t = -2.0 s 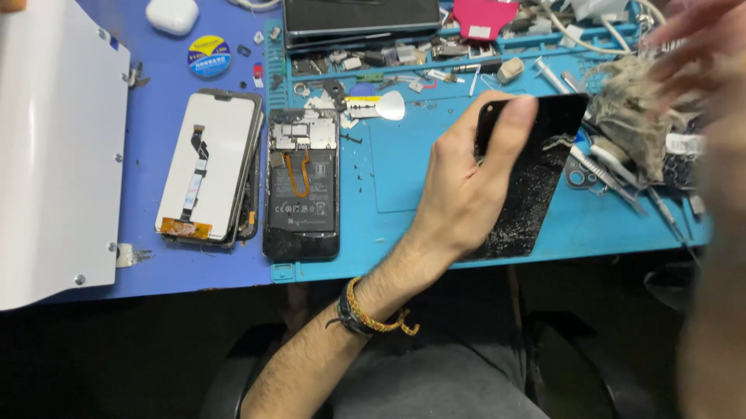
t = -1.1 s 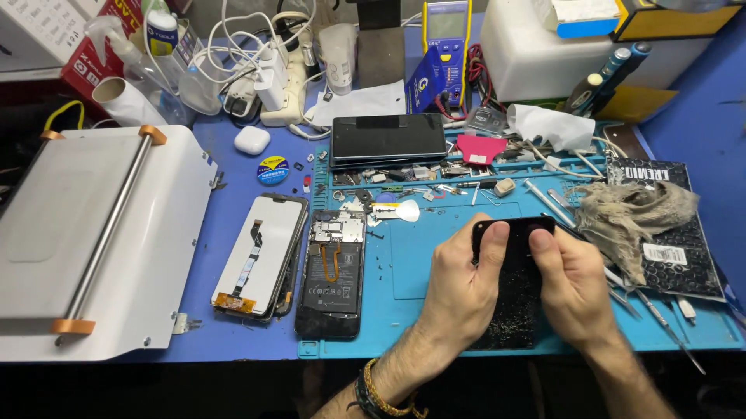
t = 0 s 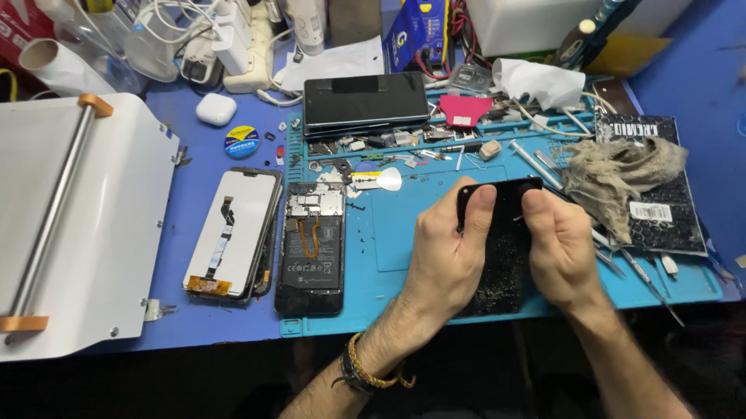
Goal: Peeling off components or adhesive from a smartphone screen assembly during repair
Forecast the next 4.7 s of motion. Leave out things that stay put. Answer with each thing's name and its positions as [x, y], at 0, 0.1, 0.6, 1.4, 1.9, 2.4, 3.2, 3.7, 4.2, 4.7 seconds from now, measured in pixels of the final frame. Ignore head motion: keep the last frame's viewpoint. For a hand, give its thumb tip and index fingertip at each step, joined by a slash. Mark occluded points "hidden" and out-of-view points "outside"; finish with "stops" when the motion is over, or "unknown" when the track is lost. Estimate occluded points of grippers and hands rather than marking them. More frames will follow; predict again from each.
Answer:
left hand: [484, 187]/[483, 231] [483, 188]/[485, 231] [479, 189]/[480, 228] [475, 184]/[476, 225] [481, 194]/[482, 205] stops
right hand: [540, 197]/[505, 214] [529, 195]/[500, 213] [549, 201]/[502, 206] [530, 203]/[510, 211] [547, 210]/[522, 209] [530, 220]/[529, 210] [549, 213]/[527, 209] [531, 223]/[534, 221] [531, 212]/[533, 214] [531, 205]/[533, 212]

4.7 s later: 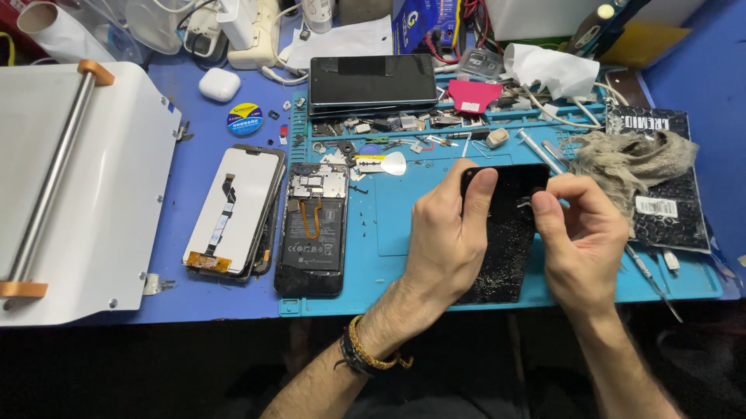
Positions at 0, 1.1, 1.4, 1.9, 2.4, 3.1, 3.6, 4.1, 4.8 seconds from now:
left hand: [487, 176]/[486, 195] [526, 190]/[516, 196] [532, 197]/[517, 202] [521, 194]/[515, 205] [527, 200]/[519, 195] [528, 199]/[519, 194] [526, 192]/[523, 188] [525, 203]/[526, 189] [519, 198]/[516, 188]
right hand: [539, 195]/[541, 203] [528, 208]/[531, 200] [550, 218]/[541, 201] [537, 203]/[539, 206] [560, 197]/[537, 206] [554, 200]/[538, 210] [536, 200]/[535, 204] [540, 193]/[537, 205] [550, 196]/[536, 207]

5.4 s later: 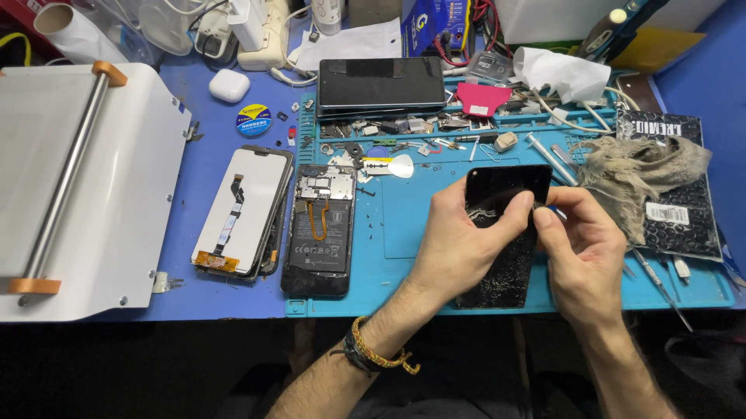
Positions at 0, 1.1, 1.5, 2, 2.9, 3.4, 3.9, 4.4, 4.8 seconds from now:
left hand: [527, 197]/[524, 193] [513, 186]/[509, 209] [512, 184]/[508, 209] [511, 187]/[509, 213] [511, 189]/[522, 190] [511, 191]/[518, 199] [515, 195]/[518, 201] [512, 194]/[516, 203] [495, 192]/[500, 212]
right hand: [540, 211]/[536, 199] [562, 194]/[548, 213] [541, 209]/[543, 207] [539, 203]/[542, 211] [540, 212]/[546, 205] [539, 210]/[542, 207] [545, 204]/[547, 226] [558, 222]/[546, 215] [552, 209]/[548, 219]

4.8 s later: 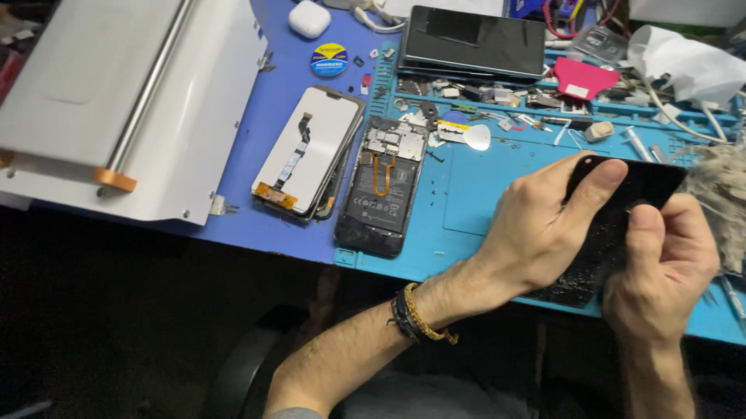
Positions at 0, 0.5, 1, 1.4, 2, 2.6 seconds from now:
left hand: [616, 172]/[600, 199] [620, 198]/[613, 199] [635, 217]/[628, 188] [623, 219]/[632, 188] [633, 210]/[628, 181] [643, 198]/[625, 186]
right hand: [650, 209]/[638, 220] [642, 212]/[613, 170] [679, 236]/[652, 205] [670, 208]/[654, 218] [683, 209]/[636, 203] [632, 225]/[625, 203]

